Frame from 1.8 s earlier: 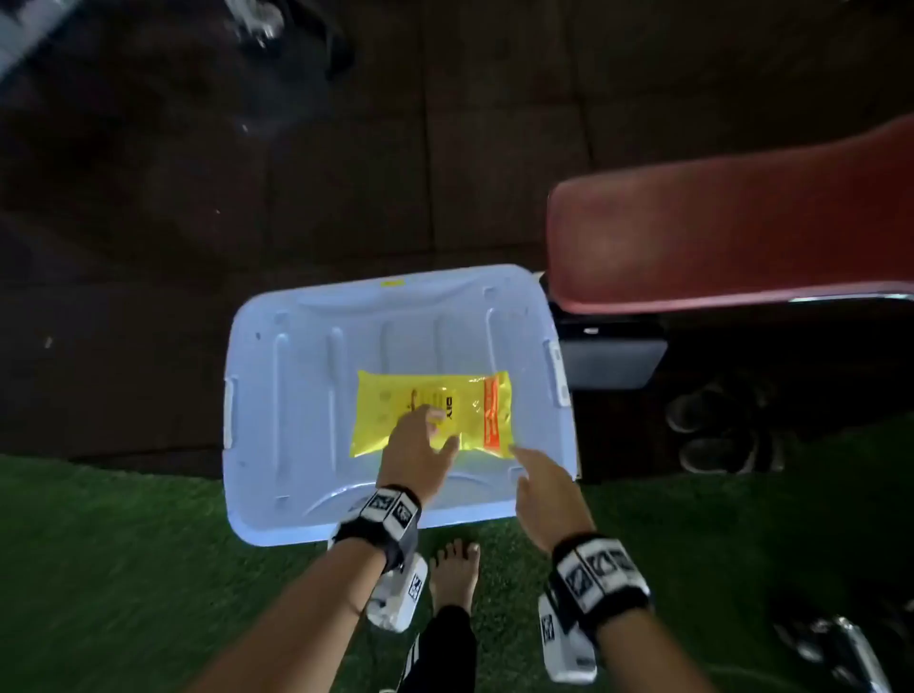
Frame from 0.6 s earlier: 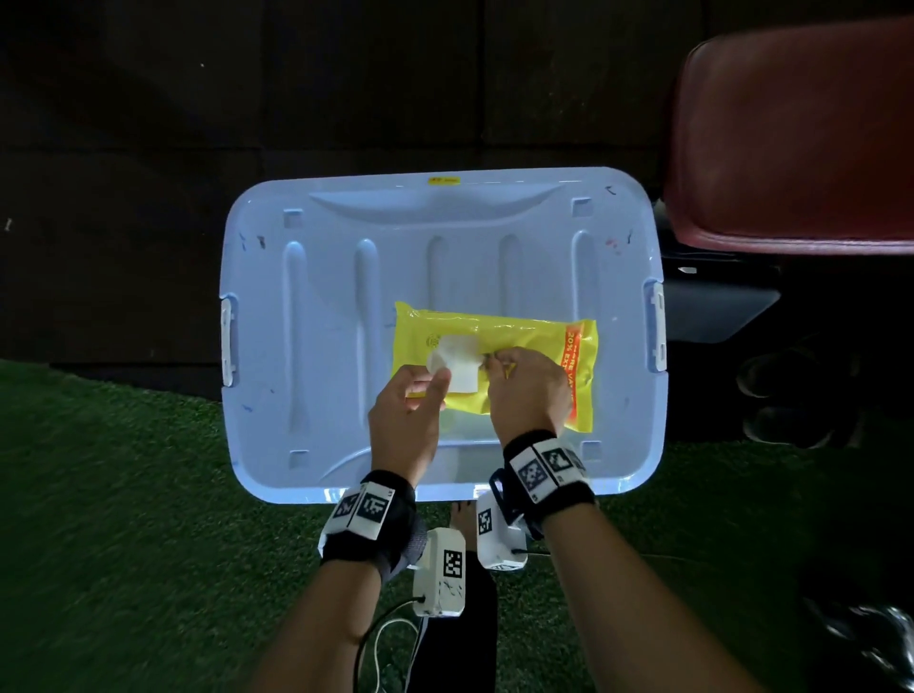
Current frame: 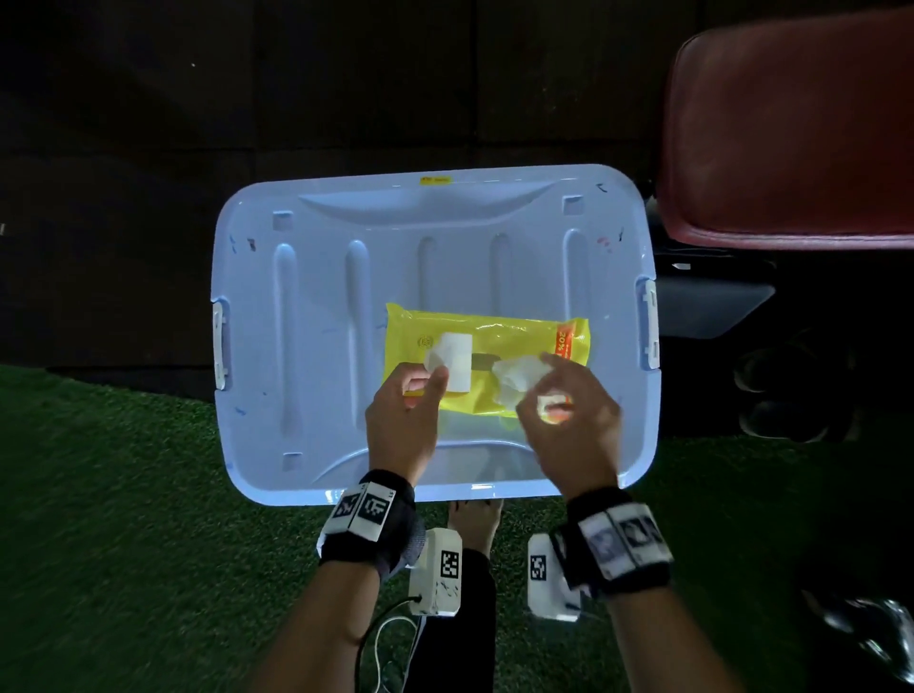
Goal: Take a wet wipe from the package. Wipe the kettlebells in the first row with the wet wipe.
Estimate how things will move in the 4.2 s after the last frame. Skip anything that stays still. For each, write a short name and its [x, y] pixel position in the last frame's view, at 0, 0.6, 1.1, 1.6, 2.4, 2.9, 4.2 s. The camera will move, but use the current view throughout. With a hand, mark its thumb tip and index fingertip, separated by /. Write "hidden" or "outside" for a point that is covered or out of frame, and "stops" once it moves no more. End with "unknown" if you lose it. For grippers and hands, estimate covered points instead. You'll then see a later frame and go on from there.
yellow wet wipe package: [487, 363] [467, 360] [425, 318] [425, 318] hidden hidden hidden
white wet wipe: [523, 379] [583, 393] [814, 532] outside outside outside outside
left hand: [438, 367]/[436, 380] [540, 413]/[517, 376] [649, 461]/[652, 413] [868, 644]/[880, 637] [851, 624]/[860, 601] [867, 636]/[845, 599] [857, 626]/[869, 619]
right hand: [535, 393]/[534, 382] [629, 409]/[629, 393] [825, 560]/[868, 574] outside outside outside outside

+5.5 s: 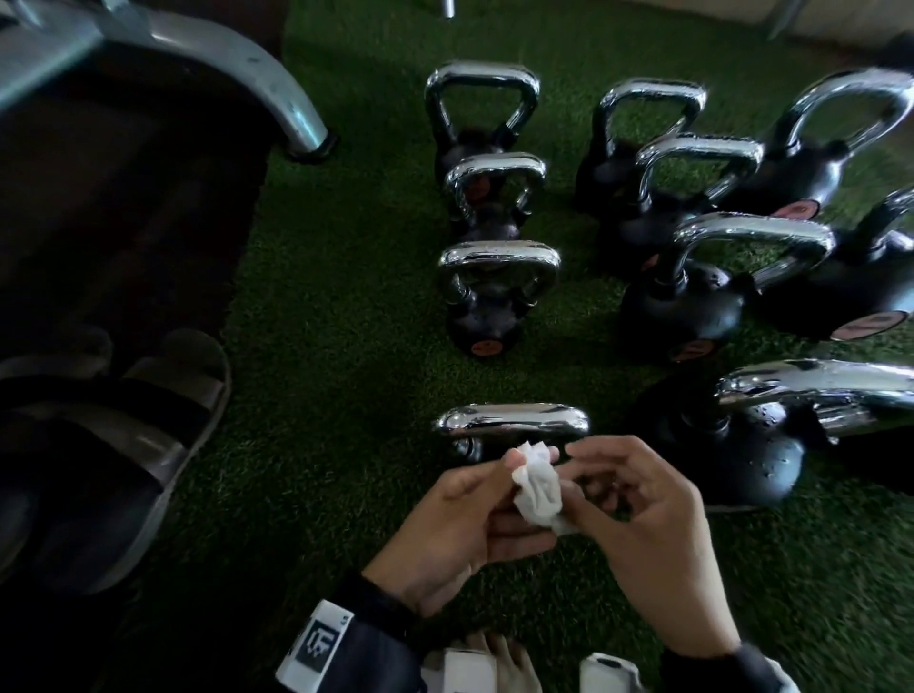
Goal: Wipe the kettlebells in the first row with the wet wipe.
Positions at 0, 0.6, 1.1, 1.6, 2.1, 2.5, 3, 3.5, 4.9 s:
white wet wipe: [537, 484] [522, 406] [435, 413] [436, 429] [489, 387] [504, 363] [504, 377] [494, 490] [563, 406]
left hand: [523, 457]/[563, 464] [508, 413]/[514, 374] [431, 430]/[429, 396] [449, 442]/[456, 430] [487, 395]/[496, 418] [505, 366]/[517, 352] [500, 388]/[506, 375] [496, 503]/[494, 476] [513, 540]/[500, 387]
right hand: [551, 497]/[572, 462] [516, 454]/[528, 435] [520, 450]/[528, 441] [524, 460]/[537, 450] [509, 457]/[519, 413] [497, 449]/[502, 421] [498, 450]/[502, 418] [494, 453]/[505, 433] [560, 410]/[564, 391]

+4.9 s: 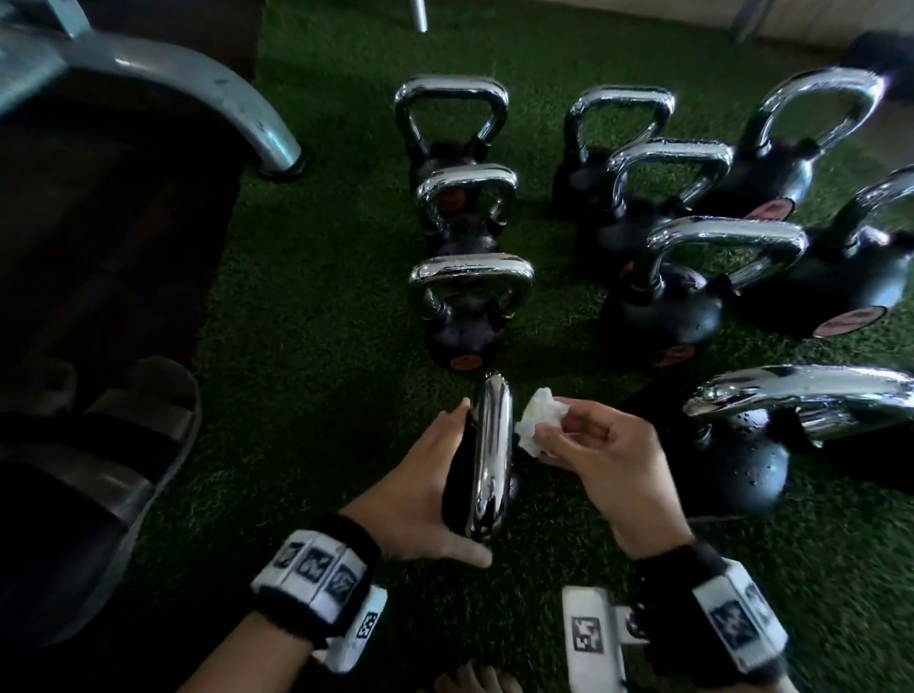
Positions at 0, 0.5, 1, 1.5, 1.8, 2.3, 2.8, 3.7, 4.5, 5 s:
white wet wipe: [540, 421] [506, 386] [488, 384] [448, 434] [454, 456] [475, 500] [488, 453] [512, 407] [523, 413] [564, 461]
small black kettlebell with chrome handle: [483, 463] [481, 452] [474, 440] [457, 414] [449, 412] [474, 454] [470, 446] [481, 463] [473, 470] [485, 467]
left hand: [494, 565]/[477, 403] [491, 504]/[494, 391] [480, 493]/[480, 396] [477, 480]/[469, 469] [461, 485]/[461, 456] [481, 522]/[500, 412] [470, 515]/[495, 426] [473, 527]/[482, 398] [489, 549]/[444, 429] [428, 474]/[427, 435]
right hand: [537, 426]/[541, 405] [503, 390]/[500, 378] [497, 390]/[491, 375] [461, 446]/[455, 430] [452, 466]/[454, 453] [471, 492]/[461, 496] [479, 452]/[465, 443] [502, 415]/[512, 417] [509, 426]/[493, 358] [542, 472]/[543, 417]

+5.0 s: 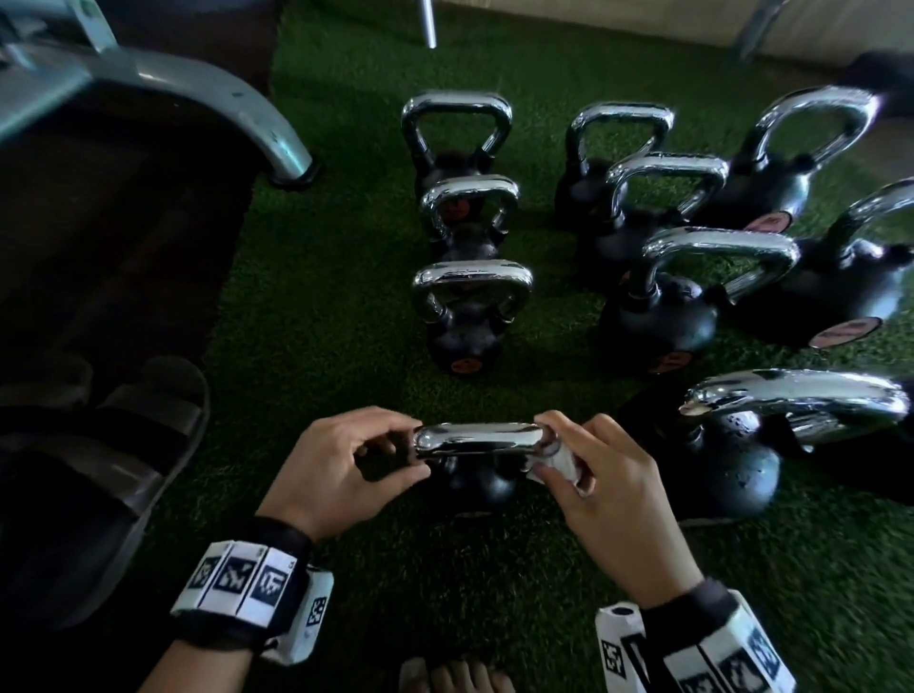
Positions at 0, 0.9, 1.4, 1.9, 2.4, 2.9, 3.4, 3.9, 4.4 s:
white wet wipe: [557, 460] [510, 258] [502, 264] [529, 265] [532, 309] [543, 243] [474, 221] [478, 249] [435, 258]
small black kettlebell with chrome handle: [481, 466] [480, 423] stops
left hand: [426, 471]/[425, 432] [483, 334]/[462, 319] [479, 337]/[468, 314] [477, 338]/[465, 314] [477, 336]/[465, 314] [394, 244]/[403, 210] [448, 212]/[470, 219] [480, 257]/[483, 211] [434, 274]/[439, 248]
right hand: [536, 471]/[537, 417] [504, 260]/[495, 242] [517, 270]/[487, 252] [536, 270]/[517, 248] [527, 319]/[517, 292] [549, 251]/[544, 225] [468, 227]/[495, 205] [512, 334]/[511, 303] [487, 332]/[499, 318]

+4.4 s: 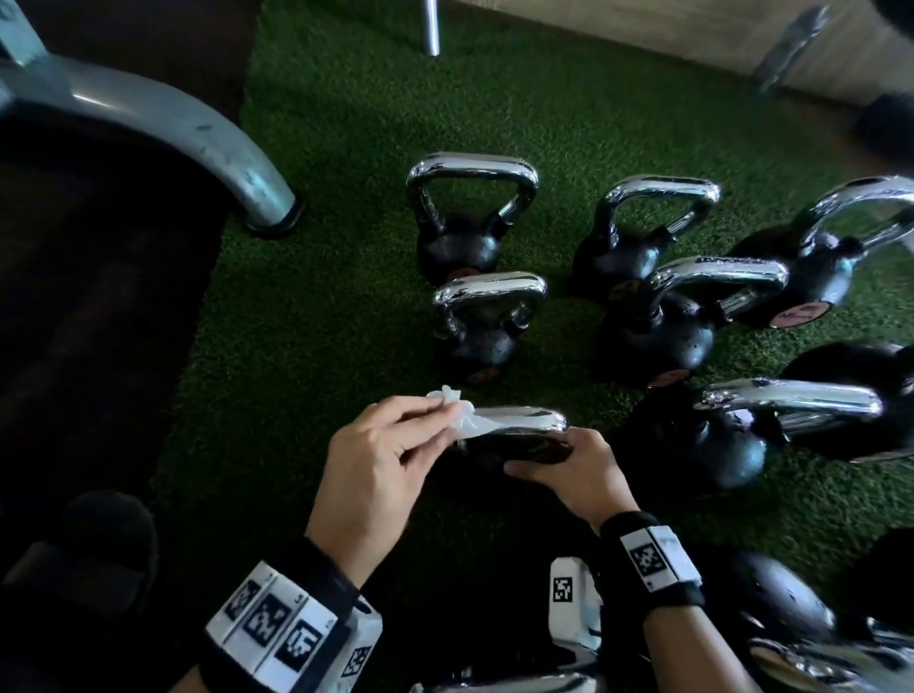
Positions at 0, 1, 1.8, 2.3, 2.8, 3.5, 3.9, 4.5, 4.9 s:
white wet wipe: [456, 413] [428, 422] [484, 388] [514, 398] [510, 474] [479, 468] [474, 381] [543, 399] [515, 392]
left hand: [454, 434]/[461, 401] [430, 430]/[427, 413] [487, 388]/[486, 373] [501, 411]/[503, 393] [499, 490]/[491, 473] [475, 480]/[472, 467] [467, 390]/[459, 390] [494, 533]/[469, 390] [504, 497]/[475, 389]
right hand: [506, 469]/[520, 449] [539, 480]/[540, 467] [493, 464]/[492, 433] [498, 463]/[494, 441] [496, 461]/[502, 451] [506, 459]/[505, 425] [489, 432]/[480, 366] [549, 406]/[553, 379] [502, 411]/[501, 390]

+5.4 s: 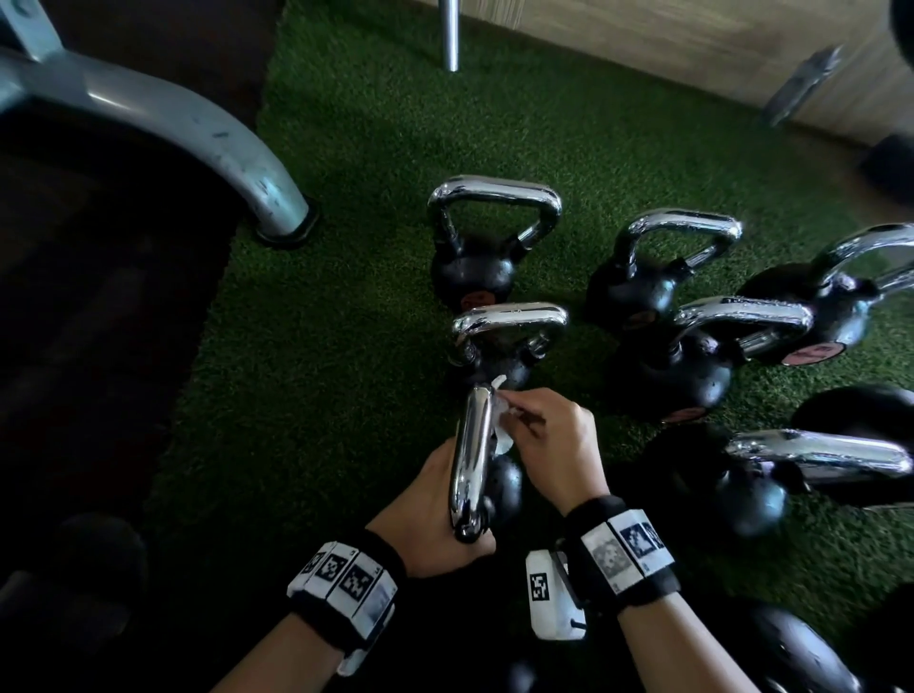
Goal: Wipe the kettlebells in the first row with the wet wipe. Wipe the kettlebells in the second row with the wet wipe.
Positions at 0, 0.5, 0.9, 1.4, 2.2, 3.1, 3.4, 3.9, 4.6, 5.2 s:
white wet wipe: [501, 417] [485, 415] [460, 488] [463, 509] [457, 489] [497, 424] [513, 414] [566, 503] [576, 472] [587, 455]
small black kettlebell with chrome handle: [484, 469] [480, 467] [456, 449] [444, 456] [449, 468] [471, 477] [485, 478] [504, 484] [507, 463] [520, 485]
left hand: [493, 535]/[499, 438] [494, 527]/[500, 435] [479, 517]/[477, 475] [471, 525]/[472, 506] [472, 536]/[465, 503] [477, 541]/[476, 446] [488, 544]/[505, 440] [468, 520]/[509, 429] [479, 449]/[480, 428] [431, 480]/[459, 458]
right hand: [500, 414]/[498, 393] [508, 430]/[482, 406] [463, 494]/[459, 475] [464, 500]/[442, 487] [446, 490]/[432, 473] [495, 436]/[505, 424] [503, 441]/[516, 436] [566, 499]/[563, 502] [551, 508]/[562, 477] [583, 471]/[572, 440]

